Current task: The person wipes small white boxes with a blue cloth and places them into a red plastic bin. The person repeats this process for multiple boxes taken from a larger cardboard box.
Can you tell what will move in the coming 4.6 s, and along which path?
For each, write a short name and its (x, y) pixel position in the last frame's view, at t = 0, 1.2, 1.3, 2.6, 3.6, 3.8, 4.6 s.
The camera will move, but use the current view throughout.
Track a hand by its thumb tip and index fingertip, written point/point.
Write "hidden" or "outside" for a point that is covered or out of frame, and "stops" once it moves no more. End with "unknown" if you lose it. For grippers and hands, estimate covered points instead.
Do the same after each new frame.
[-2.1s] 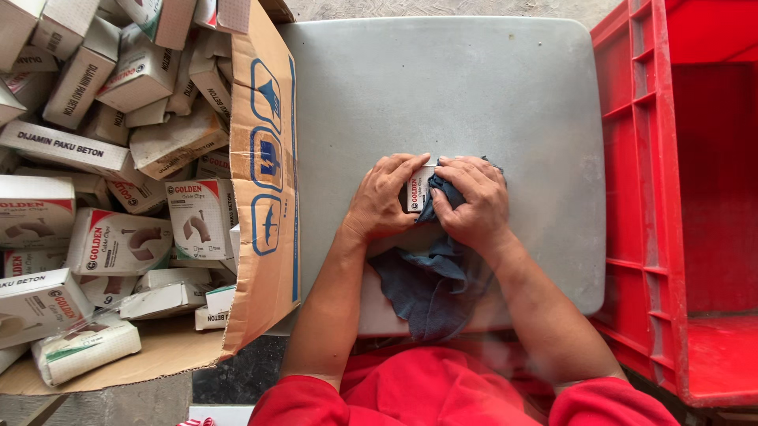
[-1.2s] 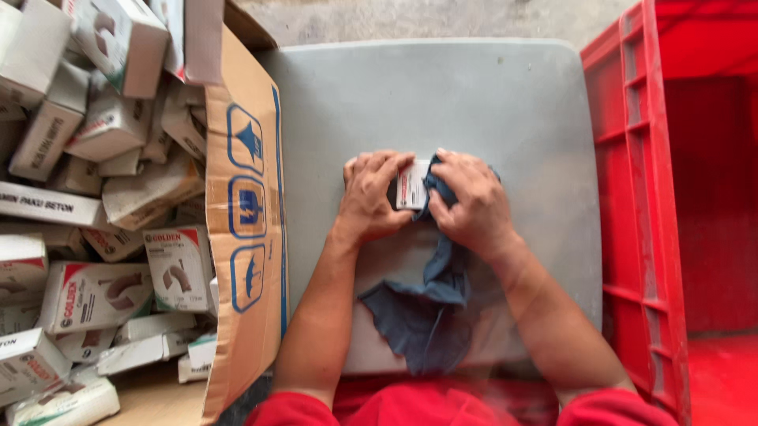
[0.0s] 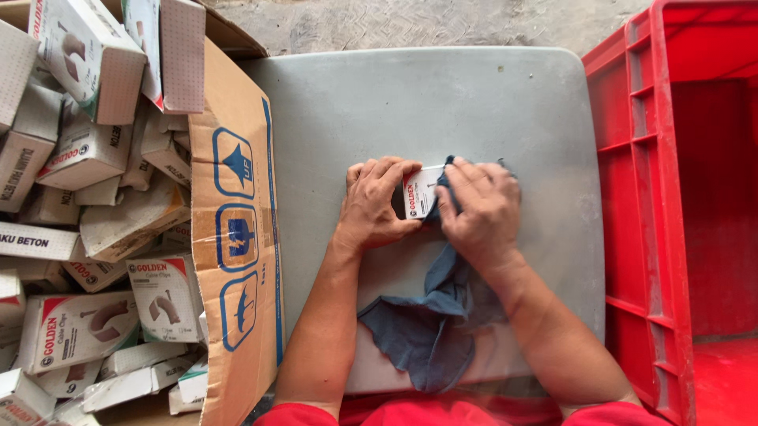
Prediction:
small white cable clips box: (426, 191) (431, 195) (423, 198) (434, 186) (417, 194) (433, 191) (439, 200)
right hand: (440, 188)/(447, 168) (452, 195)/(452, 168) (427, 201)/(431, 182) (466, 210)/(457, 195) (412, 217)/(414, 195) (427, 238)/(424, 225) (460, 199)/(460, 177)

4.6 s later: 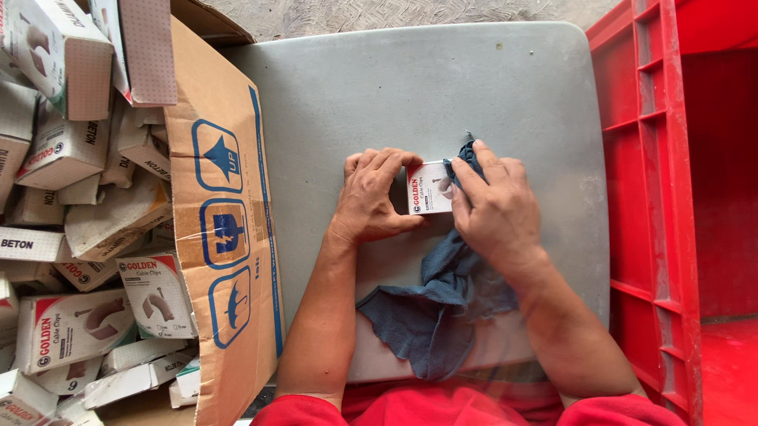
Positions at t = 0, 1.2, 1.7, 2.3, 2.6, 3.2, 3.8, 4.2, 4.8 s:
small white cable clips box: (436, 187) (423, 181) (425, 173) (432, 155) (431, 168) (431, 175) (427, 181) (430, 187) (433, 173)
left hand: (424, 225)/(421, 165) (416, 215)/(422, 173) (426, 212)/(419, 156) (418, 184)/(425, 162) (426, 185)/(430, 164) (425, 182)/(421, 159) (417, 215)/(420, 154) (427, 226)/(418, 143) (422, 213)/(418, 150)
right hand: (457, 185)/(457, 162) (434, 194)/(451, 162) (443, 184)/(442, 168) (423, 201)/(415, 183) (442, 188)/(433, 169) (466, 170)/(462, 151) (440, 200)/(435, 192) (460, 179)/(464, 160) (422, 214)/(409, 203)

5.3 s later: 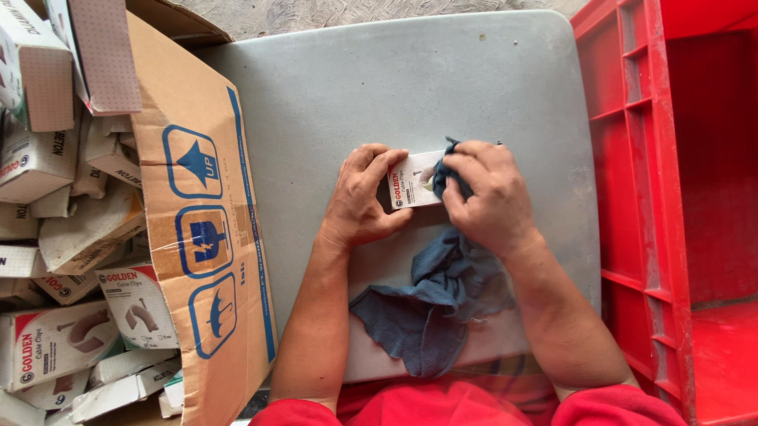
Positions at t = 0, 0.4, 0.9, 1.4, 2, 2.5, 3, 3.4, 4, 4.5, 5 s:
small white cable clips box: (422, 178) (420, 178) (421, 177) (422, 178) (408, 184) (415, 177) (422, 178) (427, 167) (425, 178) (425, 179) (407, 170)
blue cloth: (441, 279) (440, 274) (436, 278) (435, 278) (428, 282) (430, 283) (431, 280) (420, 284) (436, 280) (437, 280) (430, 285)
left hand: (415, 212)/(407, 153) (415, 209)/(403, 150) (414, 212)/(408, 151) (415, 215)/(413, 154) (412, 213)/(418, 165) (416, 211)/(417, 161) (419, 215)/(416, 158) (408, 205)/(386, 124) (413, 212)/(403, 148) (418, 214)/(409, 154) (417, 210)/(386, 139)
right hand: (450, 180)/(444, 162) (440, 191)/(448, 149) (441, 179)/(450, 148) (437, 182)/(446, 155) (416, 198)/(415, 171) (422, 198)/(413, 175) (448, 175)/(451, 150) (398, 197)/(385, 175) (452, 191)/(446, 169) (449, 177)/(445, 158) (419, 199)/(408, 185)

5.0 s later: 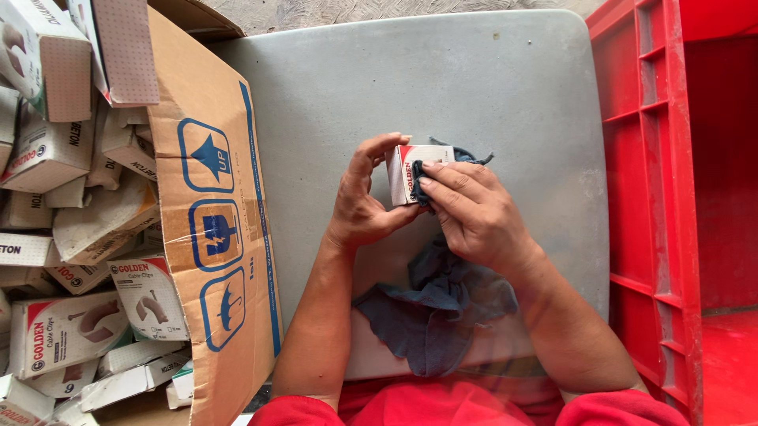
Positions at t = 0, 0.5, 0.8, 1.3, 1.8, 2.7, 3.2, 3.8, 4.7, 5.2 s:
small white cable clips box: (417, 169) (419, 184) (420, 182) (436, 169) (440, 171) (431, 168) (417, 181) (432, 177) (439, 178) (441, 171)
left hand: (426, 209)/(397, 137) (447, 214)/(414, 156) (441, 207)/(407, 133) (434, 204)/(431, 162) (435, 204)/(432, 181) (417, 192)/(419, 163) (426, 202)/(421, 160) (433, 192)/(430, 163) (434, 190)/(437, 170) (431, 185)/(424, 160)
right hand: (429, 198)/(418, 184) (442, 195)/(436, 180) (461, 183)/(457, 164) (428, 211)/(422, 197) (430, 219)/(418, 209) (461, 178)/(472, 157) (442, 183)/(436, 169) (450, 176)/(446, 164) (448, 189)/(445, 171) (485, 165)/(483, 147)

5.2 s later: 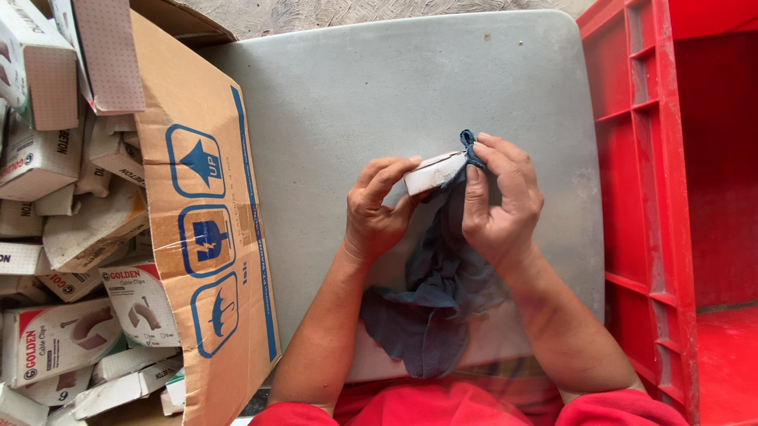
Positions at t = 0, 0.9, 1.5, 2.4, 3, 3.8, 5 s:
small white cable clips box: (434, 173) (434, 170) (423, 168) (412, 178) (420, 183) (417, 182) (414, 178)
left hand: (424, 186)/(416, 161) (414, 191)/(415, 175) (401, 183)/(398, 170) (400, 209)/(402, 148) (418, 222)/(410, 153) (419, 217)/(412, 151) (400, 214)/(394, 144)
right hand: (477, 166)/(474, 148) (423, 195)/(412, 183) (457, 170)/(446, 157) (418, 213)/(408, 203) (438, 187)/(428, 171) (415, 200)/(416, 171) (436, 181)/(436, 168)

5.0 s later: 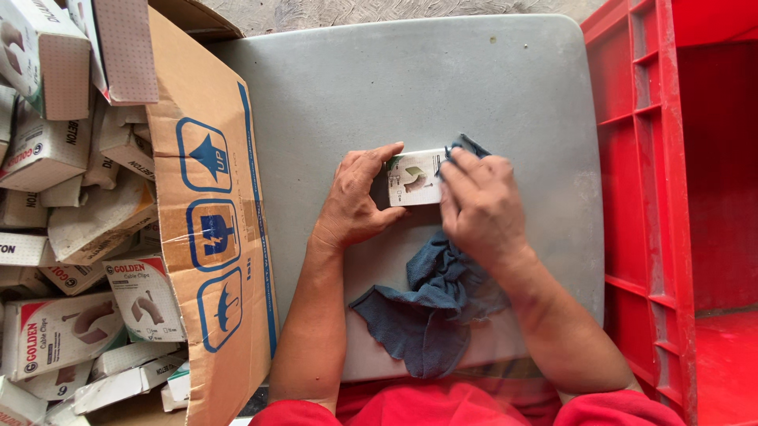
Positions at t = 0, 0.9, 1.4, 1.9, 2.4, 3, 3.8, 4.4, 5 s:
small white cable clips box: (419, 178) (419, 174) (423, 176) (424, 178) (436, 161) (421, 176) (430, 181) (417, 188) (425, 181)
left hand: (405, 213)/(401, 143) (411, 212)/(408, 147) (418, 207)/(413, 159) (430, 197)/(415, 161) (415, 188)/(411, 144) (418, 214)/(414, 147) (425, 217)/(426, 150) (423, 219)/(415, 139) (413, 216)/(416, 146)
right hand: (442, 181)/(442, 167) (412, 217)/(407, 192) (435, 196)/(421, 182) (445, 180)/(440, 162) (467, 167)/(459, 150) (425, 209)/(416, 193) (443, 196)/(437, 181) (415, 227)/(411, 188) (438, 204)/(418, 182)

